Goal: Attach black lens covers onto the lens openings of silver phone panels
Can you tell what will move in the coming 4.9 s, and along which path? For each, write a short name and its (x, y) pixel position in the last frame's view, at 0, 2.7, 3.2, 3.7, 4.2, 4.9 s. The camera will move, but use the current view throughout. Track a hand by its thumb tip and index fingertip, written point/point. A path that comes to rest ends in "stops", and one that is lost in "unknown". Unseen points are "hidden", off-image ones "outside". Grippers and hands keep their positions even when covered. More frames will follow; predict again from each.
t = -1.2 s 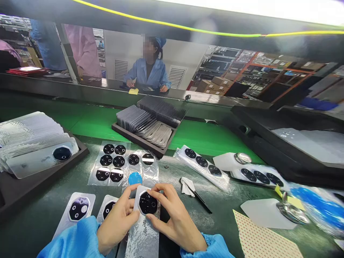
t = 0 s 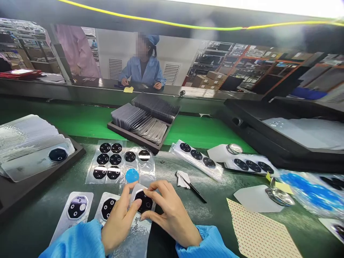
silver phone panel: (137, 226) hidden hidden (38, 168) (37, 163) (37, 163)
black lens cover: (144, 202) hidden hidden (55, 160) (57, 157) (57, 157)
left hand: (140, 197)/(139, 184) (151, 215)/(146, 206) unknown

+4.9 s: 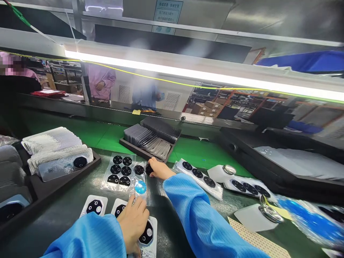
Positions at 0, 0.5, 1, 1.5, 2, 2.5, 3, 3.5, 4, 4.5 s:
silver phone panel: (145, 245) (145, 245) (145, 245) (153, 233) (161, 190) (157, 179) stops
black lens cover: (149, 170) (151, 172) (154, 171) (170, 184) (172, 187) (168, 190) stops
left hand: outside/(146, 223) outside/(149, 223) outside/(151, 222) (152, 240)/(153, 202) (153, 199)/(149, 193) (149, 195)/(145, 190) stops
right hand: (148, 171)/(148, 165) (153, 177)/(149, 167) (154, 175)/(152, 167) (172, 191)/(167, 179) (172, 195)/(169, 185) (170, 199)/(167, 187) (170, 199)/(167, 189) (170, 199)/(166, 189) (170, 199)/(167, 189) (169, 199)/(166, 186)

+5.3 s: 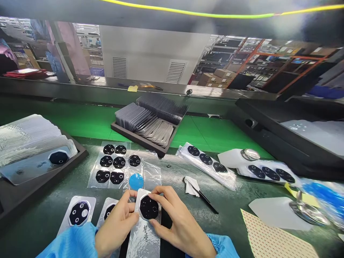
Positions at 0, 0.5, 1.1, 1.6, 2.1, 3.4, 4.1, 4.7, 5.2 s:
silver phone panel: (145, 229) (144, 230) (144, 231) (142, 231) (139, 234) (135, 236) (132, 235) (144, 248) (75, 202)
black lens cover: (149, 207) (149, 208) (150, 208) (148, 207) (147, 210) (143, 209) (141, 210) (150, 233) (101, 192)
left hand: (146, 211)/(142, 197) (147, 209)/(143, 197) (147, 209)/(145, 197) (143, 208)/(143, 193) (142, 205)/(143, 196) (139, 198)/(139, 194) (149, 222)/(142, 197) (147, 221)/(141, 219) (93, 195)/(95, 195)
right hand: (158, 218)/(148, 199) (157, 219)/(148, 200) (158, 220)/(148, 201) (153, 216)/(148, 199) (148, 220)/(146, 202) (154, 206)/(149, 190) (151, 207)/(147, 199) (150, 210)/(155, 219) unknown

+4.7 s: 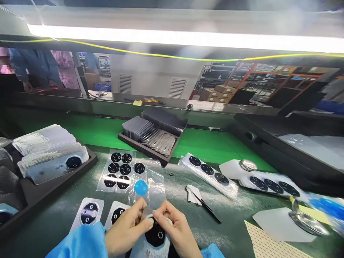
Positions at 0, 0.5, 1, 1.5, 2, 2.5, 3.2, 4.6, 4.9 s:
silver phone panel: (149, 245) (96, 194) (58, 168) stops
silver phone panel: (114, 221) (114, 221) (114, 221) (114, 221) (114, 221) (117, 246) (143, 241) (147, 221) (147, 221)
black lens cover: (155, 232) (117, 187) (72, 164) stops
black lens cover: (123, 182) (123, 182) (123, 182) (123, 182) (123, 181) (123, 181) (154, 177) (164, 193) (163, 194)
left hand: (152, 220)/(147, 219) (108, 190)/(109, 191) (67, 163)/(69, 161) (105, 196)/(111, 182) outside/(124, 213) (112, 255)/(123, 219) (139, 241)/(141, 212) (143, 205)/(140, 200) (142, 205)/(141, 200)

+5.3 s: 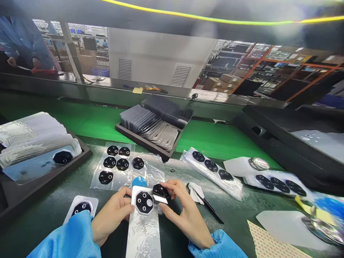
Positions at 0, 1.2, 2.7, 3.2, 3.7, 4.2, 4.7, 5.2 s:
silver phone panel: (144, 225) (144, 233) (133, 238) (132, 234) (130, 235) (135, 248) (138, 241) (41, 166)
black lens cover: (161, 194) (147, 208) (143, 214) (140, 208) (139, 207) (140, 225) (146, 225) (58, 160)
left hand: (138, 207)/(137, 200) (141, 212)/(140, 206) (138, 205)/(141, 206) (146, 210)/(141, 202) (142, 217)/(143, 198) (142, 205)/(137, 216) (150, 235)/(138, 219) (43, 158)/(44, 160)
right hand: (163, 201)/(160, 185) (154, 220)/(145, 198) (137, 231)/(143, 204) (150, 204)/(146, 201) (147, 211)/(143, 200) (146, 210)/(150, 219) unknown

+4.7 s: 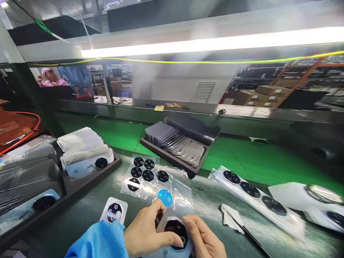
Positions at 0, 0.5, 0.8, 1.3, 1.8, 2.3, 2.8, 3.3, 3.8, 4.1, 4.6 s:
silver phone panel: (169, 245) (91, 165) (91, 165) (88, 164) stops
silver phone panel: (111, 219) (111, 219) (111, 219) (111, 219) (108, 231) (115, 230) (168, 244) (174, 231) stops
black lens cover: (176, 234) (101, 162) stops
black lens cover: (163, 176) (163, 176) (163, 176) (163, 176) (162, 174) (165, 176) (200, 189) (201, 202) (198, 205) stops
left hand: (181, 241)/(168, 224) (95, 158)/(94, 160) (96, 161)/(96, 162) (106, 183)/(113, 174) (111, 233)/(118, 199) (114, 228)/(120, 203) (172, 236)/(165, 209) (176, 216)/(172, 200) (174, 212)/(170, 198) stops

